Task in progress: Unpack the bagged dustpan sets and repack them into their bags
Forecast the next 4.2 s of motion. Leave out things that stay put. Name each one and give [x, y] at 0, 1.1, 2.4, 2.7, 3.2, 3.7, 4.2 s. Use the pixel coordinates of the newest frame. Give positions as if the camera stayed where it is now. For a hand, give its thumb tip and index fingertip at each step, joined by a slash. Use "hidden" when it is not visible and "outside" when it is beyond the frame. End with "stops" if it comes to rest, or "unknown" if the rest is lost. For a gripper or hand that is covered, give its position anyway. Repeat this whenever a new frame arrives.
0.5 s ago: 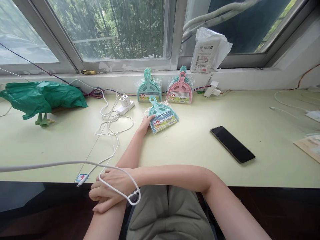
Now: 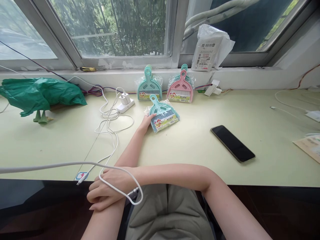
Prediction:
right hand: [89, 211]/[98, 201] [89, 217]/[93, 214] outside/[86, 239] outside outside outside/[83, 236] [82, 233]/[87, 227]

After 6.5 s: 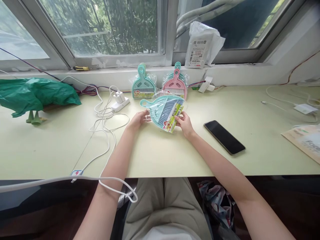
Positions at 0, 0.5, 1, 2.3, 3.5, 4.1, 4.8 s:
teal dustpan: [164, 111] [170, 109] [170, 109] [170, 122] [166, 127] [155, 126] [156, 127]
teal brush with blue bristles: [162, 110] [167, 108] [168, 107] [169, 120] hidden [184, 126] [184, 126]
colorful paper label strip: [173, 117] [178, 115] [179, 115] [215, 113] stops
clear plastic bag: [158, 111] [135, 108] stops
left hand: [149, 109]/[152, 112] [123, 110]/[125, 108] [163, 112]/[162, 109] [160, 113]/[163, 116] [158, 115]/[157, 121] [148, 115]/[151, 116] [137, 107]/[141, 108]
right hand: [173, 115]/[177, 115] [178, 114]/[181, 113] [178, 114]/[181, 112] [191, 111]/[186, 110] unknown

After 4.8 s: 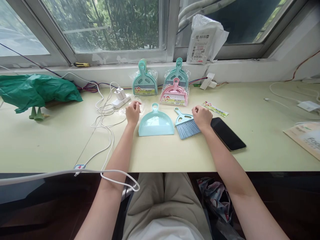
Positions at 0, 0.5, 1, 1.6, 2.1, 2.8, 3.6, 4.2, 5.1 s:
teal dustpan: [156, 123] [156, 123] [156, 123] [156, 123] [160, 126] [178, 127] [181, 124] stops
teal brush with blue bristles: [185, 123] [185, 123] [185, 123] [185, 124] [180, 123] [173, 127] [178, 124] stops
left hand: [137, 103]/[141, 105] [138, 104]/[142, 106] [141, 105]/[145, 107] [150, 113]/[149, 112] [153, 115]/[150, 117] [165, 119]/[162, 122] [161, 119]/[166, 117] [162, 120]/[167, 119] [162, 121]/[165, 122]
right hand: [195, 108]/[194, 112] [194, 109]/[193, 112] [185, 115]/[188, 116] [182, 119]/[186, 119] [178, 116]/[182, 116] [172, 121]/[174, 121] stops

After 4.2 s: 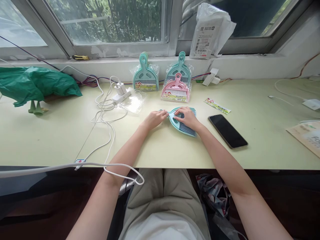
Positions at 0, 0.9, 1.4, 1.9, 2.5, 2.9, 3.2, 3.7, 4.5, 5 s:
teal dustpan: [182, 121] [182, 121] [180, 122] [179, 122] [178, 117] [171, 112] [166, 107] [157, 105] [158, 106] [164, 107]
teal brush with blue bristles: [179, 120] [179, 120] [178, 121] [177, 121] [177, 114] [171, 110] [165, 105] [156, 103] [157, 103] [163, 104]
colorful paper label strip: [218, 106] [218, 106] [218, 106] [218, 106] [218, 106] [217, 106] [202, 108] [196, 111] [177, 119] [175, 119]
left hand: [163, 116]/[167, 116] [163, 117]/[166, 118] [162, 115]/[166, 115] [162, 111]/[164, 104] [173, 118]/[173, 110] [162, 112]/[165, 107] [159, 108]/[159, 101] [150, 105]/[149, 101] [151, 105]/[150, 104] [158, 108]/[157, 105]
right hand: [174, 117]/[175, 117] [174, 118]/[174, 117] [173, 118]/[175, 118] [173, 116]/[175, 116] [180, 108]/[179, 110] [203, 106]/[209, 102] [196, 108]/[197, 107] [186, 112]/[186, 108] [177, 117]/[177, 111] [172, 119]/[174, 118]

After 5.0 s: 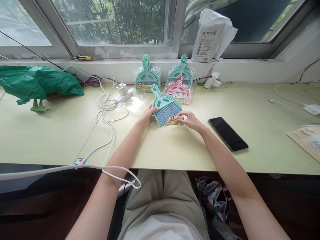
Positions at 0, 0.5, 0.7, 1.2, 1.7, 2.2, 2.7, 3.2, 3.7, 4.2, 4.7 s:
teal dustpan: [166, 108] [173, 112] [174, 113] [174, 112] [174, 112] [173, 111] [173, 111] [174, 112] [174, 112] [173, 105] [173, 104]
teal brush with blue bristles: [165, 105] [172, 109] [173, 110] [173, 110] [173, 109] [172, 108] [172, 108] [172, 109] [172, 109] [171, 103] [171, 102]
colorful paper label strip: [177, 120] [175, 121] [175, 123] [176, 122] [175, 121] [175, 120] [175, 120] [175, 120] [176, 120] [177, 111] [177, 111]
left hand: [160, 109]/[158, 106] [169, 112]/[168, 110] [170, 117]/[169, 111] [168, 120]/[169, 111] [167, 119]/[168, 111] [167, 118]/[167, 110] [167, 119]/[167, 109] [167, 119]/[168, 110] [167, 119]/[168, 110] [166, 113]/[166, 106] [167, 113]/[165, 104]
right hand: [173, 120]/[175, 120] [174, 120]/[178, 123] [173, 121]/[179, 124] [179, 115]/[182, 116] [183, 111]/[185, 113] [184, 114]/[186, 108] [183, 116]/[184, 109] [184, 116]/[184, 109] [184, 116]/[184, 110] [191, 106]/[184, 104] [178, 113]/[177, 111]

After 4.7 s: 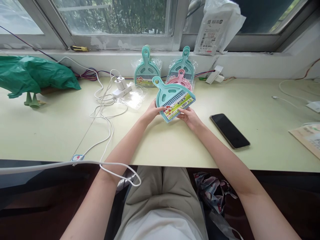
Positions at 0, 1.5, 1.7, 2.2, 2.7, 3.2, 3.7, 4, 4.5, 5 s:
teal dustpan: [174, 99] [174, 100] [174, 101] [174, 101] [174, 103] [173, 104] [172, 105] [170, 107] [174, 106] [173, 105]
teal brush with blue bristles: [171, 97] [172, 97] [172, 98] [172, 98] [172, 100] [170, 102] [169, 103] [167, 105] [171, 103] [170, 102]
clear plastic bag: [134, 98] [134, 98] [134, 98] [134, 98] [134, 98] [136, 96] [141, 99] [141, 97] [146, 90] [149, 90]
left hand: [168, 108]/[165, 99] [169, 109]/[166, 97] [169, 109]/[166, 97] [169, 110]/[167, 100] [160, 98]/[163, 101] [144, 101]/[144, 99] [146, 108]/[151, 107] [148, 107]/[150, 104] [150, 106]/[150, 92] [153, 104]/[161, 97]

